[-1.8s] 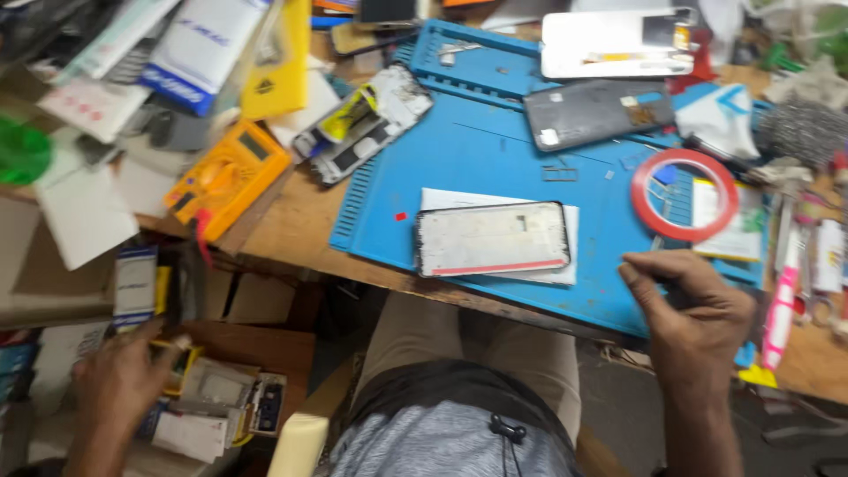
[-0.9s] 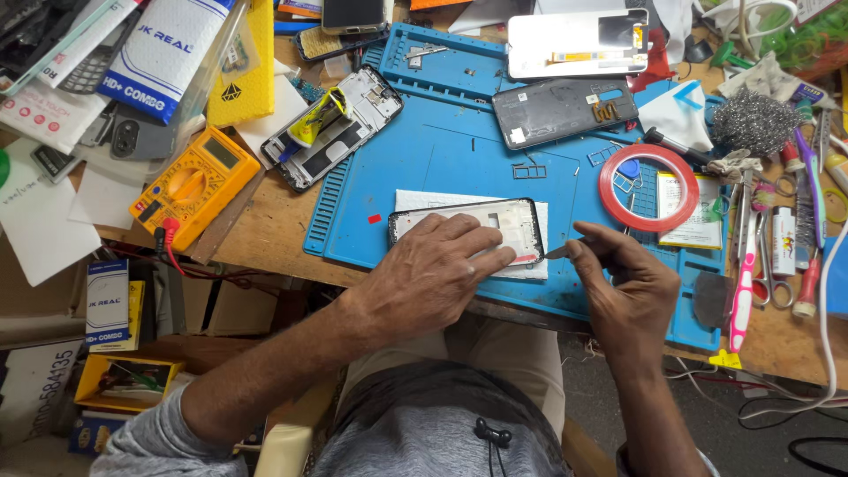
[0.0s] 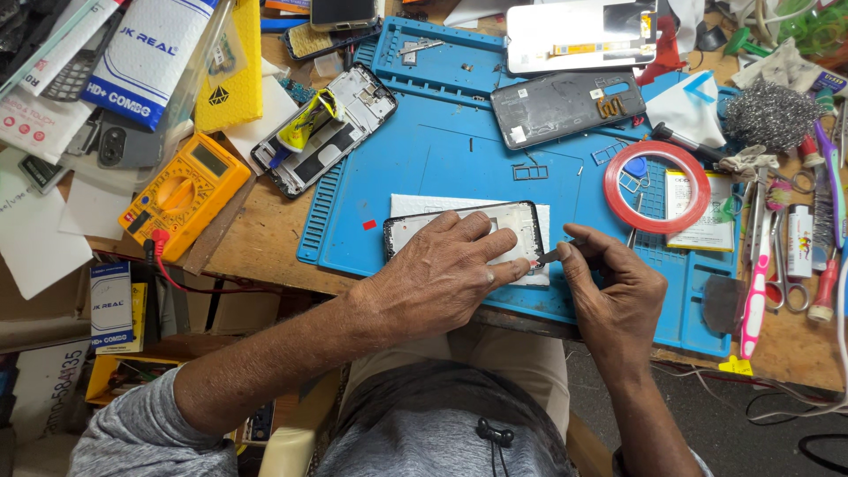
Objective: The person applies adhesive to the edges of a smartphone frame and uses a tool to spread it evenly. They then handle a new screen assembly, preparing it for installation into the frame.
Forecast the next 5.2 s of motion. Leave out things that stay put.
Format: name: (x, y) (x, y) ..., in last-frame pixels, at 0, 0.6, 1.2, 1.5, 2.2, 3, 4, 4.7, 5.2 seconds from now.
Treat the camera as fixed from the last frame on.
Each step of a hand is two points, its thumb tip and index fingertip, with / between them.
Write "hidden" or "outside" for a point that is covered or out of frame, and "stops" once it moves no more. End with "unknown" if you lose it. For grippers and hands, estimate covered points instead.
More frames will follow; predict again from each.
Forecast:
left hand: (490, 283)/(527, 262) (490, 280)/(527, 261) (488, 280)/(527, 261) (485, 280)/(526, 260) (484, 282)/(525, 260) (482, 283)/(522, 259) (483, 283)/(520, 260) (497, 259)/(508, 254) (525, 261)/(536, 252)

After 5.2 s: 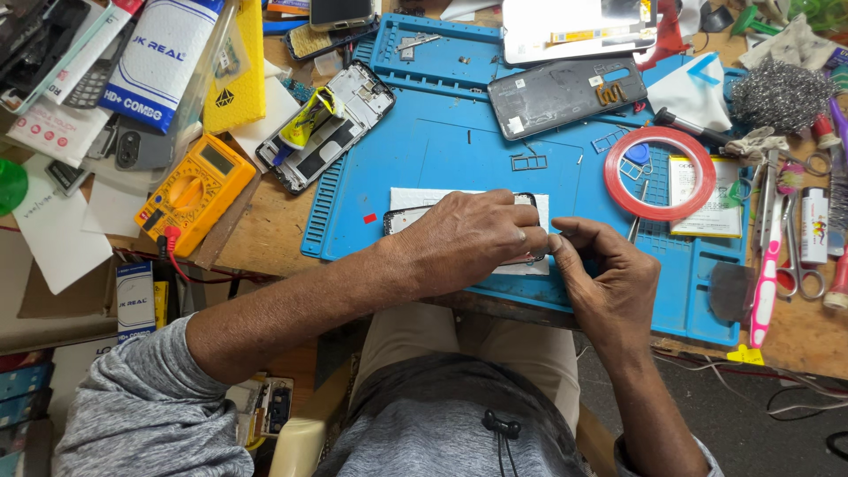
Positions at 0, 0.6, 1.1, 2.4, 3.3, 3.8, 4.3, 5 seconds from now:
left hand: (527, 253)/(539, 244) (529, 255)/(547, 243) (529, 261)/(546, 241) (521, 257)/(526, 236) (515, 249)/(528, 242) (522, 259)/(538, 248) (525, 254)/(534, 248) (514, 250)/(517, 233)

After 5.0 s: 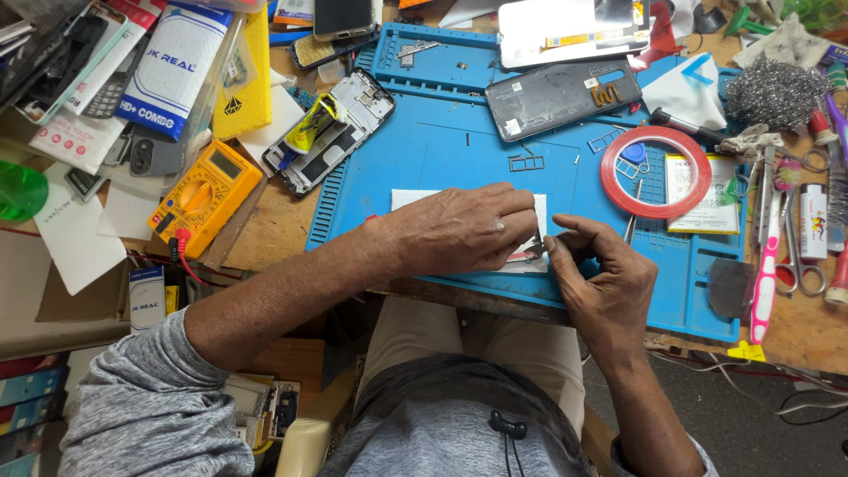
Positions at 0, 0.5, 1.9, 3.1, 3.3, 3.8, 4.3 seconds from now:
small metal blade: (537, 248) (541, 256) hidden (623, 256) stops
left hand: (509, 250)/(512, 233) (515, 256)/(522, 236) (512, 243)/(521, 240) (171, 382)/(177, 351) (215, 360)/(208, 346) (282, 322)/(270, 327) (300, 291)/(274, 265)
right hand: (549, 244)/(558, 220) (556, 255)/(570, 239) (550, 249)/(558, 231) (622, 244)/(631, 231) (609, 252)/(617, 230) (527, 267)/(518, 218) (511, 269)/(515, 174)

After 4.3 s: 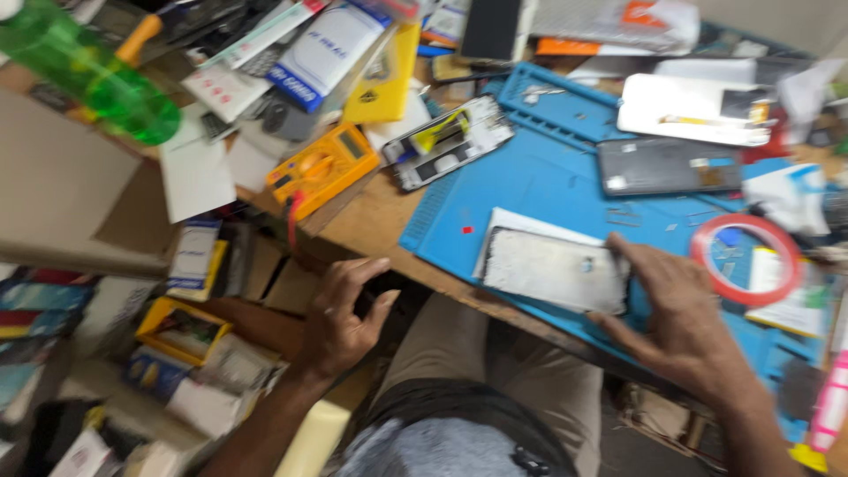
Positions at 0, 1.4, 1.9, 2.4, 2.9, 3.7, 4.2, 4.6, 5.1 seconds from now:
silver phone frame with black rim: (554, 272) (553, 275) (553, 275) (553, 275) (553, 275) (553, 275) (541, 257) (568, 236) (587, 238)
replacement phone screen assembly: (696, 110) (719, 148) (702, 250) (761, 301) (723, 280) (709, 269) (704, 268) (715, 271) (689, 286)
left hand: (393, 292)/(382, 262) (580, 204)/(561, 128) (665, 182)/(666, 154) (503, 211)/(517, 184) (446, 234)/(462, 216) (447, 217)/(464, 212) (444, 186)/(468, 202) (453, 200)/(497, 178) (489, 207)/(525, 175)
right hand: (590, 322)/(612, 238) (734, 237)/(815, 116) outside/(746, 281) (820, 342)/(737, 264) (758, 323)/(713, 254) (712, 311)/(699, 253) (699, 309)/(695, 256) (691, 307)/(699, 266) (653, 346)/(728, 265)

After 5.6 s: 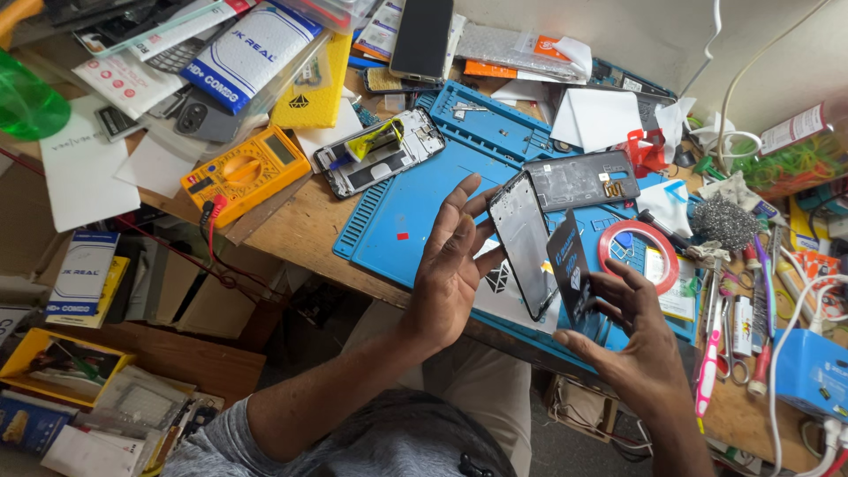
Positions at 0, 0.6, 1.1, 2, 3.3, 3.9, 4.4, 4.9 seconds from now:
silver phone frame with black rim: (525, 244) (529, 245) (524, 236) (526, 235) (547, 260) (540, 240) (539, 233) (550, 260)
replacement phone screen assembly: (571, 274) (560, 239) (555, 235) (549, 238) (550, 262) (541, 241) (541, 234) (554, 261)
left hand: (461, 220)/(476, 178) (479, 222)/(490, 178) (486, 222)/(496, 180) (496, 226)/(517, 190) (536, 216)/(551, 180) (520, 193)/(532, 169) (528, 189)/(533, 164) (549, 212)/(562, 179)
right hand: (561, 339)/(611, 263) (534, 308)/(588, 229) (526, 305)/(580, 229) (519, 305)/(569, 234) (569, 285)/(563, 265) (557, 292)/(556, 259) (544, 295)/(560, 249) (598, 251)/(605, 220)

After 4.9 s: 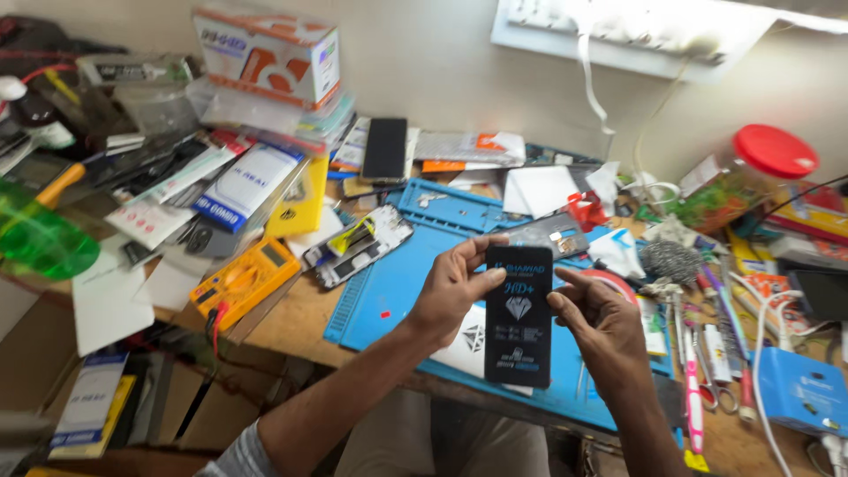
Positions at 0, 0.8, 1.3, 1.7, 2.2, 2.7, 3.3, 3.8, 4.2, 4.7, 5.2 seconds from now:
silver phone frame with black rim: (518, 315) (532, 343) (509, 297) (506, 294) (492, 302) (480, 330) (479, 334) stops
replacement phone screen assembly: (518, 315) (532, 343) (509, 297) (506, 294) (491, 304) (483, 331) (482, 333) stops
left hand: (502, 274)/(509, 245) (523, 302)/(534, 271) (487, 260)/(489, 235) (486, 261)/(487, 234) (454, 281)/(453, 269) (416, 322)/(442, 302) (421, 356)/(446, 312) (423, 352)/(438, 321) (419, 350)/(436, 323) (415, 350)/(433, 324) (412, 349)/(435, 324)
right hand: (554, 301)/(557, 273) (567, 302)/(568, 295) (523, 361)/(531, 314) (520, 350)/(526, 312) (538, 338)/(540, 325) (520, 370)/(523, 341) (520, 368)/(521, 328) (467, 325)/(454, 306) (470, 318)/(436, 309) (465, 320)/(433, 308) (472, 321)/(433, 307)

